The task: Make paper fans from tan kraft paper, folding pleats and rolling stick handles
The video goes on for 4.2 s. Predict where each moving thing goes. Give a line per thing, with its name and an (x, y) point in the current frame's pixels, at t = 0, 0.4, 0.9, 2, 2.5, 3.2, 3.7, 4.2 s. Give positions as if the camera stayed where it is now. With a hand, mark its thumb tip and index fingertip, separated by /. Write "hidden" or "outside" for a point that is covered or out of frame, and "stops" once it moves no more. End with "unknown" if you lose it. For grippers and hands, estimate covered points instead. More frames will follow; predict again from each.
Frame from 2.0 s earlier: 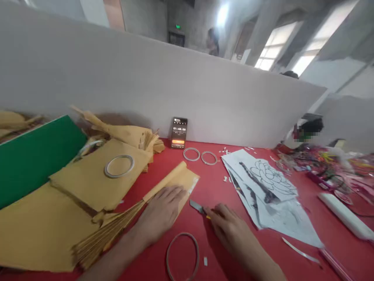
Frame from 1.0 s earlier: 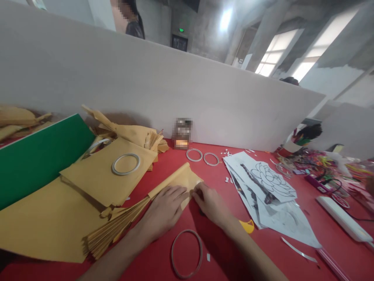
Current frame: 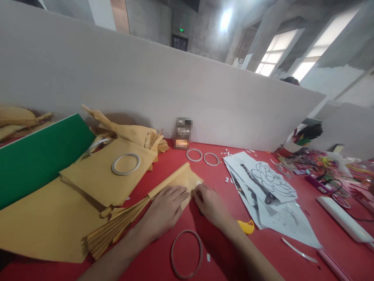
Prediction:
yellow utility knife: (241, 226) (241, 226) (241, 226) (227, 221) (207, 215) (209, 217) (210, 217) (212, 210)
left hand: (178, 203)/(191, 195) (179, 204)/(192, 196) (179, 204)/(193, 196) (187, 191)/(192, 195) (190, 184)/(197, 184) (193, 189)/(197, 186) stops
right hand: (196, 191)/(196, 198) (196, 192)/(197, 198) (225, 180)/(223, 184) (238, 209)/(227, 204) (214, 221)/(204, 211) (216, 223)/(206, 214) (216, 223)/(205, 212) (219, 214)/(207, 210)

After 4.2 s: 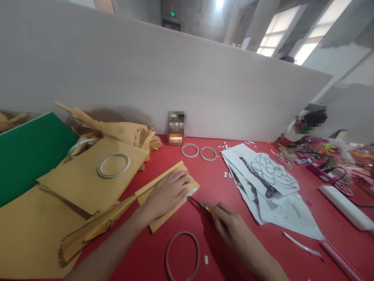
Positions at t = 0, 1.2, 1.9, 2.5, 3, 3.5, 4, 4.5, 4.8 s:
yellow utility knife: (209, 210) (211, 224) (207, 223) (210, 211) (208, 211) (209, 211) (212, 205) (212, 208) (213, 210)
right hand: (217, 214)/(204, 210) (197, 188)/(197, 196) (211, 229)/(203, 227) (214, 214)/(203, 205) (213, 215)/(203, 207) (212, 214)/(203, 204) (216, 210)/(206, 203) (199, 193)/(199, 196) (198, 187)/(197, 192)

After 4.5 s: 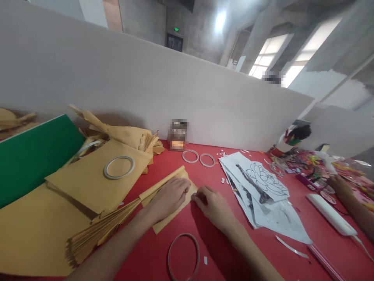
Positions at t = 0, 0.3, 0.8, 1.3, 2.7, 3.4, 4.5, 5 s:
tan kraft paper fan with rolled handle: (142, 198) (142, 198) (142, 199) (147, 201) (169, 193) (172, 191) (183, 193) (183, 192)
yellow utility knife: (213, 211) (213, 213) (213, 216) (230, 199) (236, 204) stops
left hand: (187, 190)/(192, 192) (187, 191)/(192, 192) (189, 192)/(189, 198) (185, 183)/(189, 184) (157, 193)/(165, 186) (153, 192)/(167, 183) (164, 198)/(179, 187) (173, 210)/(186, 207)
right hand: (200, 196)/(199, 199) (198, 191)/(198, 196) (216, 215)/(211, 207) (232, 204)/(228, 195) (187, 197)/(186, 199) (192, 196)/(191, 197) (201, 201)/(200, 204) (193, 192)/(188, 187)

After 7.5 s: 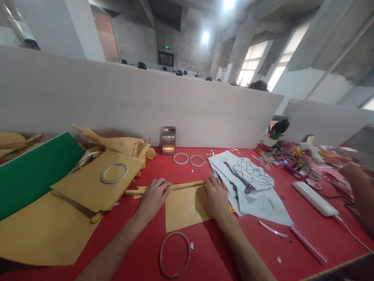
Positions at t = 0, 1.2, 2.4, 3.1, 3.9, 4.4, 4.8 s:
tan kraft paper fan with rolled handle: (175, 190) (173, 193) (173, 198) (172, 195) stops
left hand: (171, 188)/(173, 188) (158, 196)/(172, 193) (167, 196)/(169, 200) (165, 196)/(171, 196) (167, 195)/(170, 196) (164, 179)/(167, 174) (161, 157)/(163, 142)
right hand: (204, 187)/(201, 186) (198, 191)/(191, 190) (198, 196)/(193, 195) (199, 193)/(195, 192) (198, 192)/(197, 196) (197, 196)/(197, 199) (196, 196)/(196, 198)

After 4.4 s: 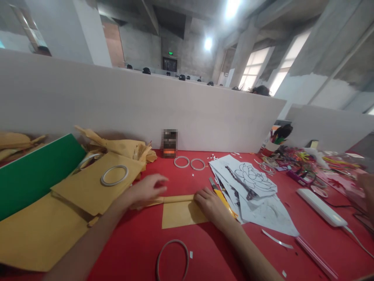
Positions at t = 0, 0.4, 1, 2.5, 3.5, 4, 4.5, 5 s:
tan kraft paper fan with rolled handle: (168, 201) (170, 200) (170, 200) (170, 200) (178, 200) (175, 201) (175, 204) (173, 206)
left hand: (164, 182)/(167, 178) (162, 160)/(165, 145) (164, 151)/(164, 135) (163, 149)/(163, 132) (177, 192)/(180, 189) (173, 199)/(177, 199) (162, 210)/(177, 207) (171, 205)/(174, 206)

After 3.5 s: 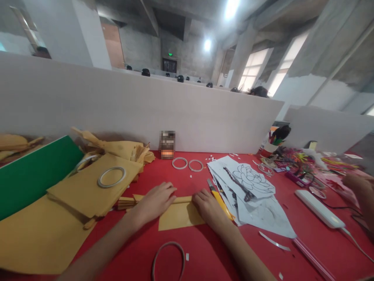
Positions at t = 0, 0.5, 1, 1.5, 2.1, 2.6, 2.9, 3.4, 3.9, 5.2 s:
tan kraft paper fan with rolled handle: (175, 201) (172, 202) (172, 205) (170, 207) (169, 213) (167, 217) (167, 217) (167, 221) (168, 224) (162, 186)
left hand: (174, 193)/(177, 190) (170, 200)/(174, 200) (159, 211)/(174, 208) (168, 206)/(171, 207) (164, 215)/(168, 219) (161, 217)/(165, 219) (162, 218)/(168, 217) (162, 221)/(167, 226) (157, 232)/(167, 232) (174, 178)/(168, 188)
right hand: (196, 201)/(195, 205) (194, 199)/(192, 199) (198, 208)/(194, 207) (200, 204)/(194, 204) (204, 209)/(199, 211) (206, 214)/(196, 215) (203, 211)/(197, 212) (206, 220)/(199, 221) unknown

